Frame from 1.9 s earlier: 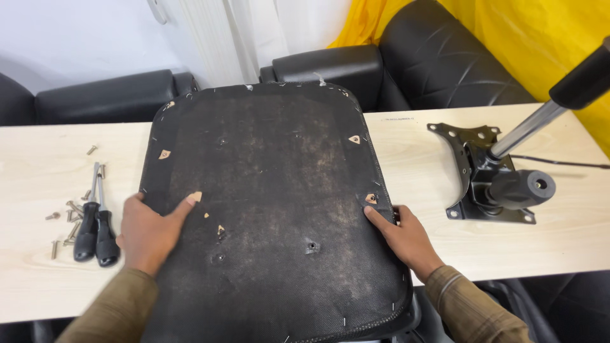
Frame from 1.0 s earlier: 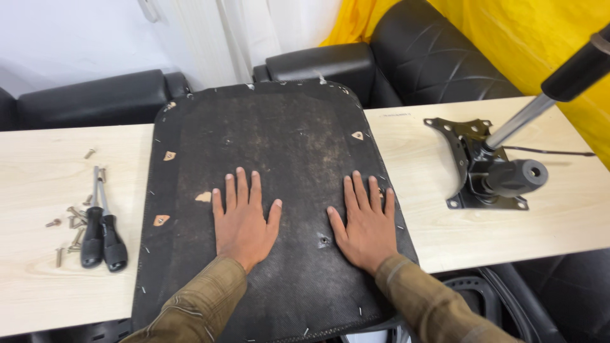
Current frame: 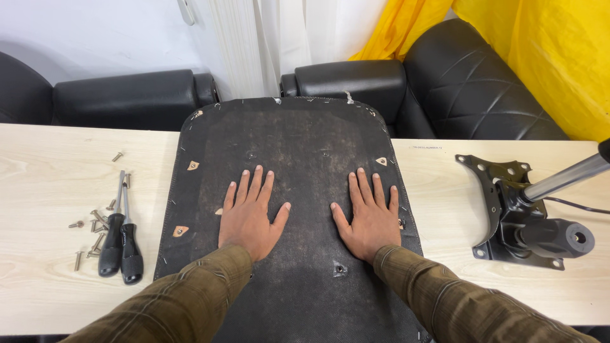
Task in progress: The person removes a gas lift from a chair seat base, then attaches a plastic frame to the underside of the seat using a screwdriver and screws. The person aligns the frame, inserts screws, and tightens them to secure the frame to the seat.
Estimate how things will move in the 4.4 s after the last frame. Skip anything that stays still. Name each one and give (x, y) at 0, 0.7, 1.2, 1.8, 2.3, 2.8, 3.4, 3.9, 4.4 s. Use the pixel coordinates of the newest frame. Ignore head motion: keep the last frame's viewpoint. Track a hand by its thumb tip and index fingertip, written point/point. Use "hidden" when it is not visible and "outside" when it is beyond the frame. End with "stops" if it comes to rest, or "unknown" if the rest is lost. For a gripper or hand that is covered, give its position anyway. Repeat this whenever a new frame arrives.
black chair seat cushion: (288, 214) (288, 214) (298, 215) (300, 207) (317, 196) (321, 214) (314, 217) (308, 218) (310, 225)
right hand: (336, 208)/(354, 176) (339, 190)/(363, 157) (353, 132)/(377, 106) (306, 108)/(331, 81) (374, 115)/(412, 103) (433, 183)/(478, 182) (439, 230)/(489, 232) (439, 238)/(466, 227) (442, 252)/(468, 236)

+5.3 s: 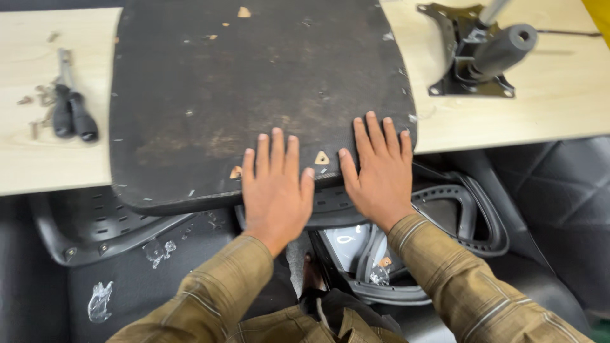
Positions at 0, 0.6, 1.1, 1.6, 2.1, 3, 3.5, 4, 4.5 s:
black plastic armrest frame: (453, 214) (453, 214) (456, 201) (463, 211) (468, 239) (421, 240) (313, 186) (311, 173) (347, 178)
left hand: (309, 173)/(291, 136) (371, 242)/(386, 198) (368, 261)/(368, 231) (388, 256)/(385, 234) (381, 238)/(363, 213) (357, 242)/(354, 219) (219, 209)/(209, 175) (217, 189)/(206, 157) (243, 225)/(232, 205)
right hand: (344, 155)/(360, 120) (378, 218)/(417, 187) (432, 207)/(418, 211) (448, 216)/(442, 212) (503, 300)/(496, 283) (427, 309)/(415, 290) (394, 227)/(412, 213) (404, 170)/(418, 157) (444, 169)/(445, 153)

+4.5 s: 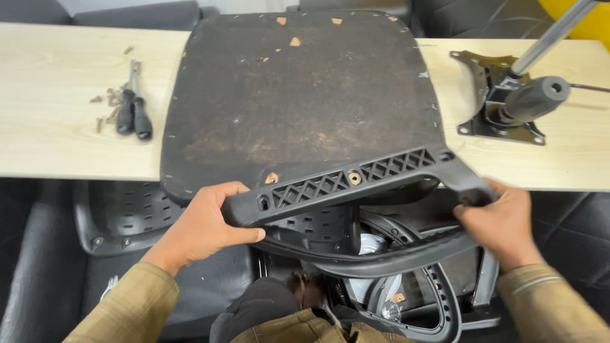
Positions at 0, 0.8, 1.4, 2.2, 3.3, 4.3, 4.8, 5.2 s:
black plastic armrest frame: (362, 210) (216, 147) (133, 302) (129, 312) stops
black plastic armrest frame: (400, 281) (400, 281) (400, 281) (400, 281) (395, 270) (435, 282) (479, 280) (472, 279)
left hand: (262, 235)/(254, 216) (164, 270)/(142, 256) outside (237, 279)/(229, 272) (341, 267)/(338, 261) (346, 267)/(344, 262) (417, 246)/(415, 260) (451, 264)/(441, 262)
right hand: (458, 206)/(459, 190) (273, 117)/(277, 6) outside/(188, 299) (258, 285)/(257, 281) (413, 270)/(426, 267) (480, 307)/(475, 307) outside outside/(412, 333)

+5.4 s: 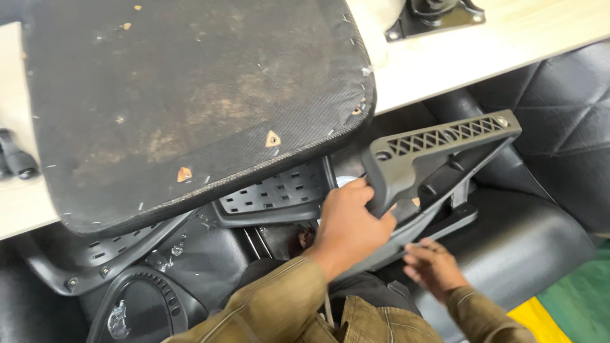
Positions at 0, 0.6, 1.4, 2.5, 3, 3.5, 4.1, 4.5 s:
black plastic armrest frame: (429, 186) (304, 211) (245, 198) (246, 191) (250, 188) (256, 183) (261, 184) (256, 192)
left hand: (394, 209)/(390, 196) (245, 282)/(230, 279) (195, 219)/(178, 216) (194, 212)/(157, 207) (206, 196)/(155, 161) (224, 178)/(186, 146) (225, 178)/(188, 145) (220, 184)/(185, 149)
right hand: (413, 247)/(421, 239) (393, 155)/(399, 127) (370, 141)/(374, 104) (379, 143)/(396, 102) (382, 144)/(398, 102) (383, 136)/(399, 90) (361, 76)/(372, 94) (356, 95)/(365, 113)

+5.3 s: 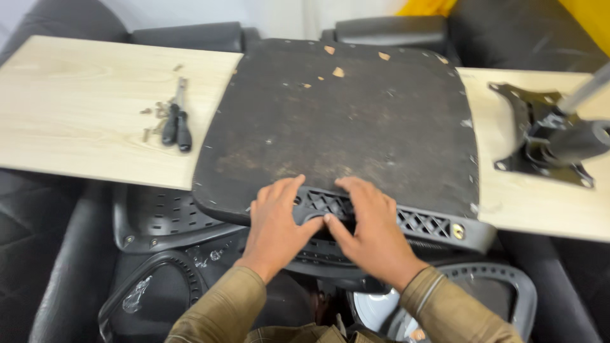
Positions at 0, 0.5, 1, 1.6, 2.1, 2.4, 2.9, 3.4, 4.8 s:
black plastic armrest frame: (372, 233) (367, 223) (357, 209) (354, 207) (359, 204) (356, 205) (355, 208) (373, 213) (351, 224)
black-handled screwdriver: (173, 117) (173, 117) (164, 113) (174, 117) (177, 122) (177, 122) (177, 122) (176, 122) (331, 148)
black-handled screwdriver: (183, 125) (183, 125) (181, 127) (198, 108) (192, 118) stops
metal screw: hidden hidden hidden (156, 123) (156, 123) (157, 120) (160, 115) hidden (243, 165)
left hand: (320, 220)/(301, 177) (192, 147)/(174, 138) (171, 131)/(157, 136) (196, 124)/(188, 123) (160, 125)/(156, 125) (158, 117)/(152, 128) (164, 121)/(166, 124) (185, 132)/(168, 139) (279, 190)/(257, 163)
right hand: (331, 219)/(339, 184) (262, 211)/(257, 179) (250, 195)/(250, 168) (247, 186)/(247, 166) (247, 182)/(247, 164) (246, 181)/(246, 163) (244, 180)/(245, 164) (248, 186)/(245, 169) (311, 127)/(314, 125)

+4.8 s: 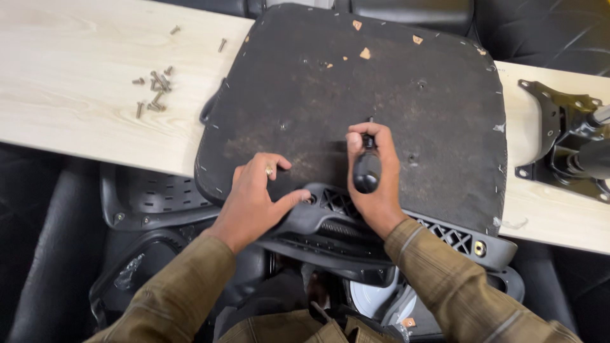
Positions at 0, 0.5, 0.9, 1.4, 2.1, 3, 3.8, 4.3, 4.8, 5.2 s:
black plastic armrest frame: (367, 240) (367, 240) (367, 240) (367, 240) (367, 240) (375, 241) (377, 244) (368, 253) stops
black-handled screwdriver: (368, 162) (389, 191) (387, 192) (387, 192) (384, 194) (356, 218) (355, 215) (405, 140) (363, 133) (318, 135)
metal screw: (270, 171) (286, 174) (301, 176) (311, 197) (309, 197) (310, 200) (312, 198) (303, 194) stops
left hand: (305, 199)/(284, 167) (272, 161)/(275, 165) (306, 181)/(309, 173) (309, 194)/(309, 186) (319, 221)/(312, 186) (303, 198)/(307, 190) (304, 197)/(312, 193) (307, 197)/(304, 185) stops
right hand: (350, 138)/(354, 135) (375, 167)/(378, 161) (374, 169)/(377, 159) (375, 167)/(376, 159) (370, 171)/(372, 164) (334, 229)/(358, 209) (333, 228)/(357, 207) (381, 148)/(362, 144) (332, 152)/(339, 133) (304, 168)/(309, 99)

